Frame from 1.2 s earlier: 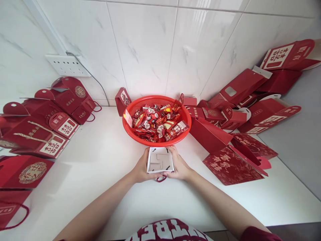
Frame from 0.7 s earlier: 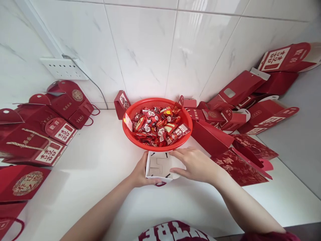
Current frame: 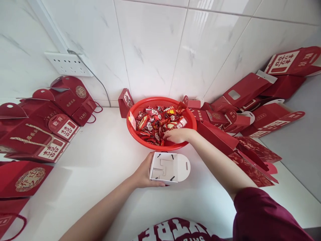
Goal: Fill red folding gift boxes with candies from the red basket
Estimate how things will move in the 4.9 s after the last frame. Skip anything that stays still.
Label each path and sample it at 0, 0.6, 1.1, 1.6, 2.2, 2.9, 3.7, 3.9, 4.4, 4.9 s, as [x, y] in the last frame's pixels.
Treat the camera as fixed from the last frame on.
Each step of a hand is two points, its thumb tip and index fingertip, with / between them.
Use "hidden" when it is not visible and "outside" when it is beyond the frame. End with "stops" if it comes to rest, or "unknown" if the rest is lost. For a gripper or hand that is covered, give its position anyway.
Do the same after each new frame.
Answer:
long red and white snack packet: [181, 124] [164, 104] stops
red candy packet with white print: hidden hidden hidden hidden [168, 125] [169, 120] [170, 124] [169, 121] [176, 124] [171, 146]
left hand: [164, 187]/[162, 154] [164, 187]/[162, 153] [163, 183]/[159, 151] [164, 180]/[161, 149] stops
right hand: [167, 137]/[161, 139] [171, 113]/[163, 113] [171, 132]/[172, 121] [169, 138]/[165, 121] [168, 129]/[162, 123] [167, 126]/[163, 118] [170, 129]/[163, 124] [174, 125]/[171, 127] [174, 131]/[175, 119] [172, 153]/[169, 131]

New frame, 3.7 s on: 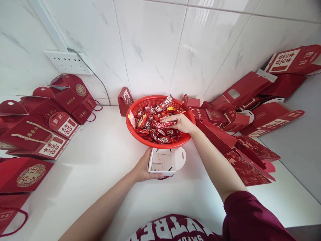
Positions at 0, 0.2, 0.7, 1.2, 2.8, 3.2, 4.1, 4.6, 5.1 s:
red candy packet with white print: [169, 123] [167, 120] [174, 122] [168, 144] hidden [158, 162] stops
dark red candy packet with round emblem: hidden hidden hidden hidden hidden hidden [165, 131] [171, 127] [170, 125]
right hand: [168, 127]/[161, 122] [173, 124]/[170, 126] [172, 129]/[173, 117] [169, 151]/[166, 128] [156, 163]/[165, 169] [171, 129]/[170, 130] [172, 140]/[163, 127] [166, 124]/[163, 126] [166, 122]/[166, 129]

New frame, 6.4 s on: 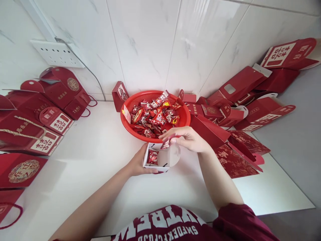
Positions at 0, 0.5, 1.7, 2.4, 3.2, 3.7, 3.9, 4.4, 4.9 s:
dark red candy packet with round emblem: [166, 143] [162, 163] stops
right hand: [170, 141]/[164, 141] [178, 141]/[173, 144] [172, 136]/[165, 135] [163, 130]/[158, 131] [165, 131]/[159, 134] [165, 130]/[159, 133] [164, 128]/[159, 131] [163, 127]/[158, 129] [163, 125]/[158, 126]

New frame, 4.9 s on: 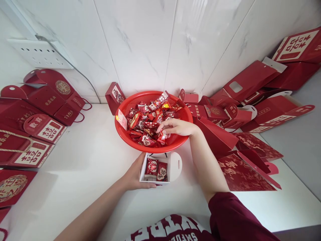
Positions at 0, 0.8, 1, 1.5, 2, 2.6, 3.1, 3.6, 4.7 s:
small red gift box with white interior: [156, 169] [155, 169] [156, 169] [156, 172] [157, 184] [158, 191] [158, 192] [158, 190] [163, 193]
small bright red candy: [162, 137] [162, 136] [163, 136] [157, 156] [163, 182] [163, 182] [163, 182] [163, 182] hidden
left hand: [155, 188]/[154, 150] [155, 188]/[154, 151] [155, 188]/[155, 150] [156, 190]/[155, 152] [159, 201]/[155, 160] [160, 208]/[157, 162] [138, 194]/[141, 155] [150, 208]/[147, 163] [161, 229]/[155, 182]
right hand: [162, 133]/[156, 133] [163, 131]/[156, 134] [163, 130]/[157, 133] [162, 148]/[154, 150] [181, 173]/[173, 172] [162, 190]/[162, 195] [182, 210]/[185, 171] [167, 214]/[173, 165] [172, 191]/[171, 168]

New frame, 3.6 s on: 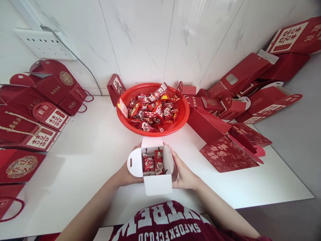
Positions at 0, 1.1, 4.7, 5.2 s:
left hand: [148, 181]/[146, 145] [158, 198]/[152, 160] unknown
right hand: [163, 186]/[169, 146] [167, 167]/[167, 148] [170, 166]/[164, 157] [212, 152]/[208, 142]

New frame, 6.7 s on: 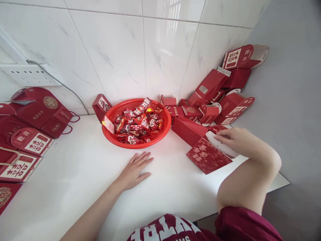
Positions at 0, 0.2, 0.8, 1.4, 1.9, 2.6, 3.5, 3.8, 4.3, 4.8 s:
red floral gift box: [209, 155] [215, 132] [234, 107] [156, 195] [149, 164] [145, 172] [137, 164] [136, 162] stops
left hand: [150, 174]/[154, 159] [150, 174]/[154, 159] [150, 174]/[153, 159] [123, 174]/[132, 171] [141, 157]/[142, 166] [131, 175]/[140, 171] [123, 168]/[140, 151] [125, 170]/[143, 151] stops
right hand: [216, 134]/[223, 142] [241, 121]/[238, 124] [270, 108]/[263, 111] [175, 162]/[174, 167] [148, 151]/[146, 150] [156, 168]/[149, 153] [139, 148]/[130, 135] [143, 142]/[138, 136] [148, 130]/[144, 125] [144, 131]/[143, 124]

